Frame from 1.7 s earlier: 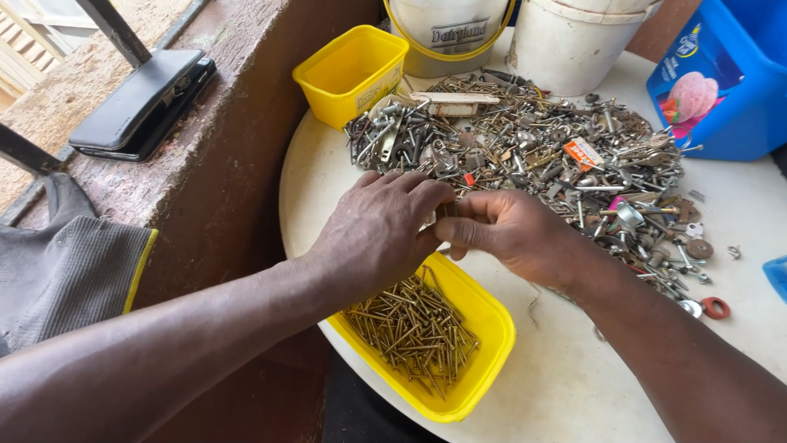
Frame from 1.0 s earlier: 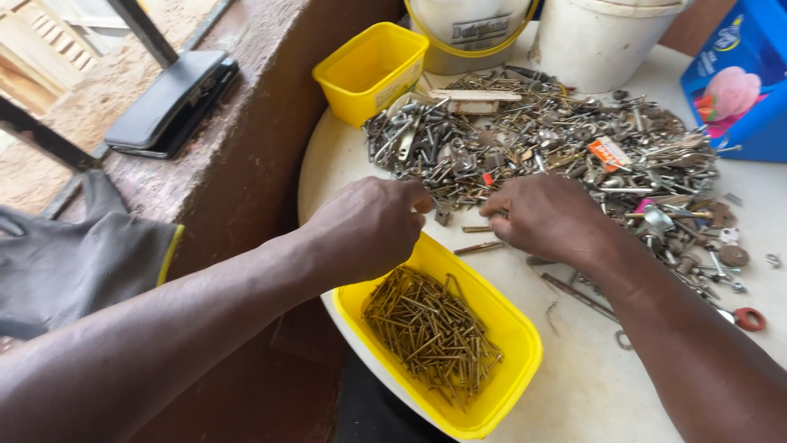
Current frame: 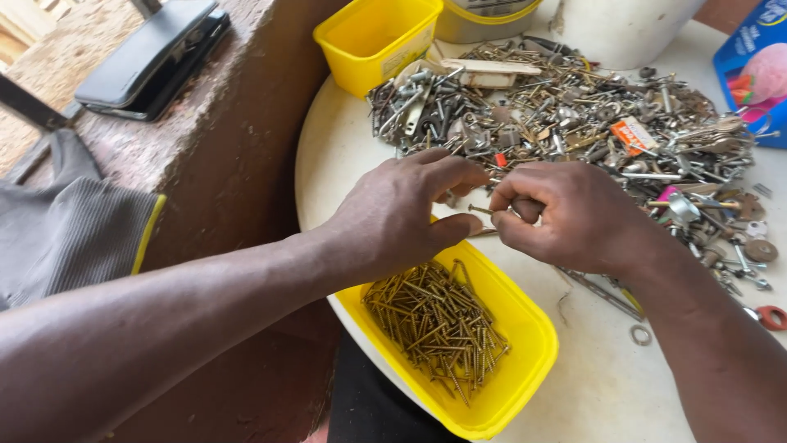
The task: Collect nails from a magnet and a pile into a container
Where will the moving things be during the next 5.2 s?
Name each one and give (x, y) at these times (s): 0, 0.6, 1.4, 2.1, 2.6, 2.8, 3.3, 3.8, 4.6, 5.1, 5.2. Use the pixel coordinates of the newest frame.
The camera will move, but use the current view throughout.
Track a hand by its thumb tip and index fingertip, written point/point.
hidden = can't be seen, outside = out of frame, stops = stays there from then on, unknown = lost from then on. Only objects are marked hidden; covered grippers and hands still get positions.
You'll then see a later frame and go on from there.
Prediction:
brass nail: (481, 210) (494, 275) hidden hidden hidden hidden hidden hidden hidden hidden hidden
small red plastic piece: (500, 160) (500, 160) (500, 160) (500, 160) (500, 160) (500, 160) (502, 182) (525, 190) stops
left hand: (477, 224)/(484, 183) (485, 266)/(496, 262) (461, 230)/(474, 235) (458, 232)/(471, 235) (454, 233)/(470, 235) (455, 232)/(470, 236) (457, 233)/(471, 238) (458, 236)/(470, 237) (457, 239)/(476, 238) (460, 219)/(474, 223) (457, 222)/(475, 223)
right hand: (503, 222)/(501, 216) (548, 148)/(533, 158) (520, 176)/(524, 187) (572, 148)/(569, 153) (691, 98)/(692, 97) (577, 151)/(572, 150) (509, 189)/(502, 184) (551, 166)/(536, 162) (507, 199)/(513, 203) (531, 179)/(528, 187) (533, 183)/(530, 182)

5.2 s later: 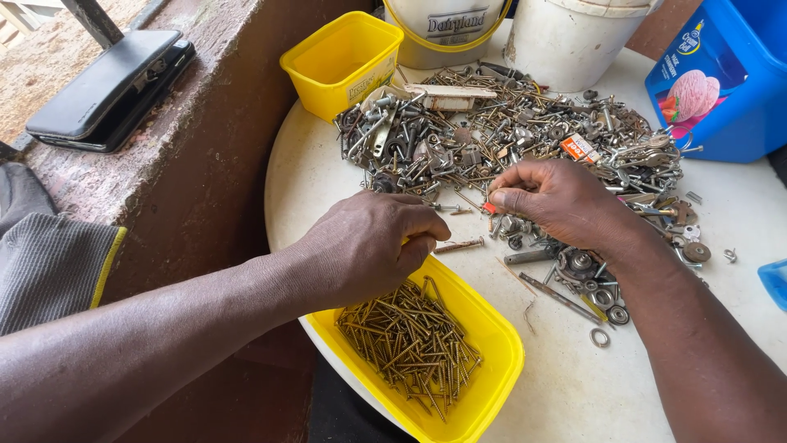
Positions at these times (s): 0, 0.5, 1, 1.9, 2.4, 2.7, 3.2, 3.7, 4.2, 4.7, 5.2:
brass nail: hidden hidden (452, 223) (446, 226) (436, 293) hidden hidden hidden hidden hidden hidden
left hand: (425, 239)/(442, 238) (426, 233)/(445, 231) (439, 232)/(423, 231) (440, 231)/(431, 240) (425, 279)/(417, 279) (383, 298)/(397, 269) (414, 226)/(437, 229) (412, 226)/(437, 229) (419, 228)/(440, 231) (421, 227)/(441, 232) (401, 224)/(436, 235)
right hand: (494, 199)/(491, 199) (495, 195)/(478, 180) (471, 218)/(460, 216) (459, 229)/(455, 220) (523, 177)/(515, 172) (482, 210)/(472, 205) (470, 220)/(461, 214) (471, 217)/(461, 199) (497, 191)/(498, 197) (476, 218)/(479, 225) (451, 257)/(430, 241)

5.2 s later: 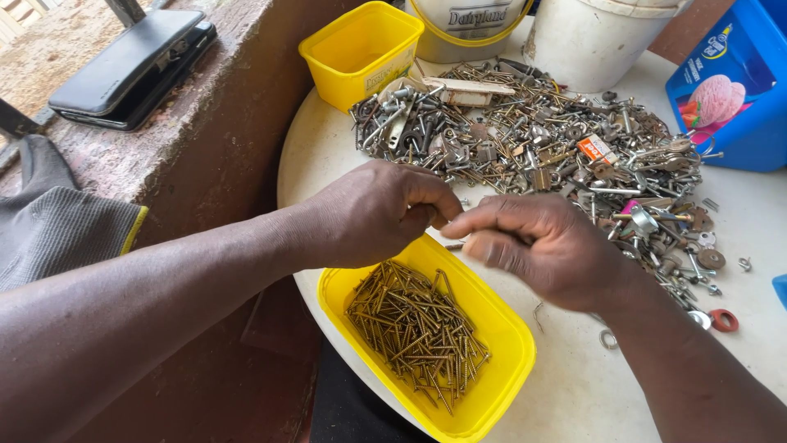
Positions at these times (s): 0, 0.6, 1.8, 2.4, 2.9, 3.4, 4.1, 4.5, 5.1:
left hand: (420, 214)/(455, 226) (434, 220)/(456, 224) (434, 225)/(452, 232) (435, 225)/(453, 233) (435, 226)/(454, 234) (438, 227)/(454, 235) (430, 221)/(453, 229) stops
right hand: (471, 248)/(448, 232) (533, 191)/(511, 190) (489, 199)/(487, 200) (485, 214)/(493, 221) (511, 183)/(505, 189) (507, 190)/(501, 191) (493, 208)/(502, 213) (488, 214)/(492, 219) (497, 219)/(489, 226)

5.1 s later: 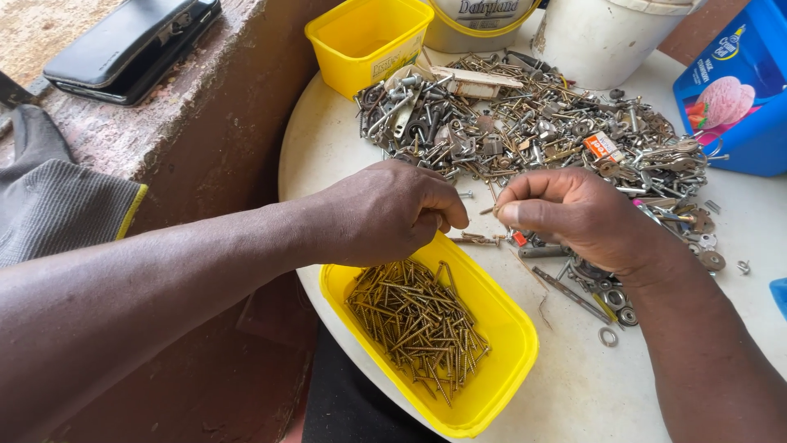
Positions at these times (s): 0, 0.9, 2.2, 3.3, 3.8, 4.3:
brass nail: hidden hidden (464, 222) (461, 211) (457, 281) hidden
left hand: (433, 213)/(462, 223) (443, 212)/(462, 218) (462, 232)/(470, 221) (446, 206)/(449, 206) (452, 270)/(451, 269) (440, 220)/(443, 217)
right hand: (504, 211)/(495, 218) (511, 196)/(513, 212) (464, 234)/(455, 223) (478, 180)/(477, 182) (537, 190)/(513, 167) (518, 182)/(501, 166)

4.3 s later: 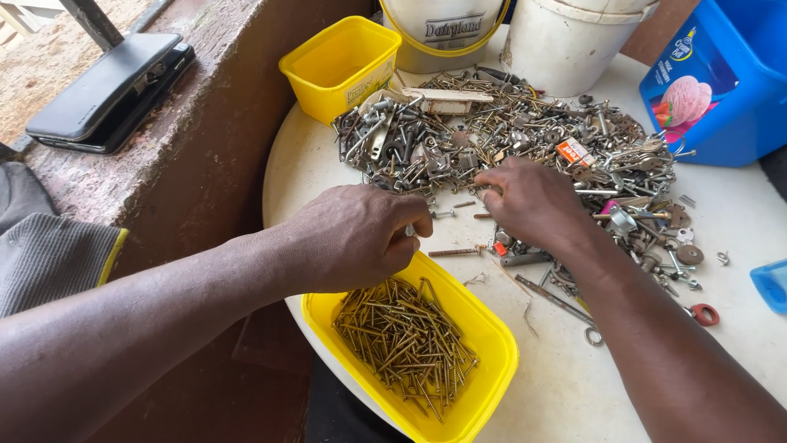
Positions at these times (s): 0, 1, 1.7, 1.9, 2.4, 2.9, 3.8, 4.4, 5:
thin nail: hidden hidden (488, 189) (473, 207) (481, 198) (483, 192) hidden hidden hidden
right hand: (492, 192)/(476, 178) (473, 201)/(473, 208) (494, 191)/(474, 174) (479, 205)/(465, 195) (484, 184)/(473, 203) (489, 180)/(478, 209) (493, 185)/(489, 182) (474, 197)/(467, 205) (482, 209)/(478, 208)

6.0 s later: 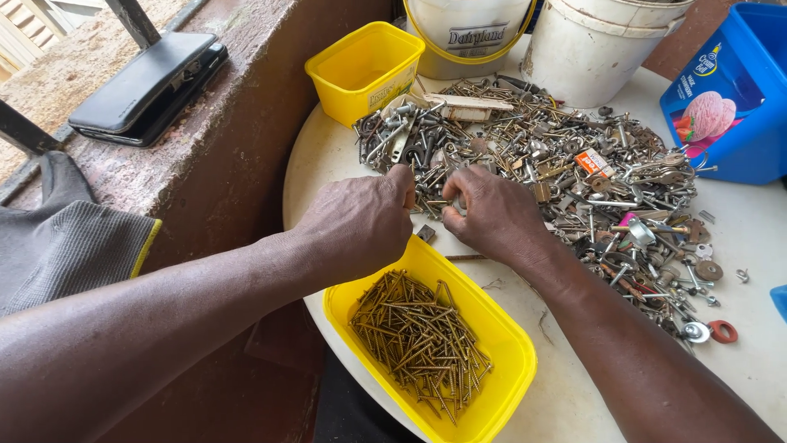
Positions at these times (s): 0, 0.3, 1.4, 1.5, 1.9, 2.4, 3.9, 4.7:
brass nail: (437, 202) (441, 214) (467, 277) (440, 294) hidden hidden hidden hidden
left hand: (404, 204)/(405, 204) (402, 203)/(406, 204) (402, 204)/(396, 203) (400, 205)/(395, 206) (401, 210)/(393, 204) (408, 213)/(398, 206) (400, 209)/(406, 205) (402, 216)/(387, 238)
right hand: (449, 208)/(448, 201) (448, 212)/(450, 213) (492, 280)/(476, 281) (466, 288)/(461, 281) (463, 186)/(451, 169) (445, 192)/(447, 192) (456, 185)/(455, 174) (466, 200)/(466, 190)

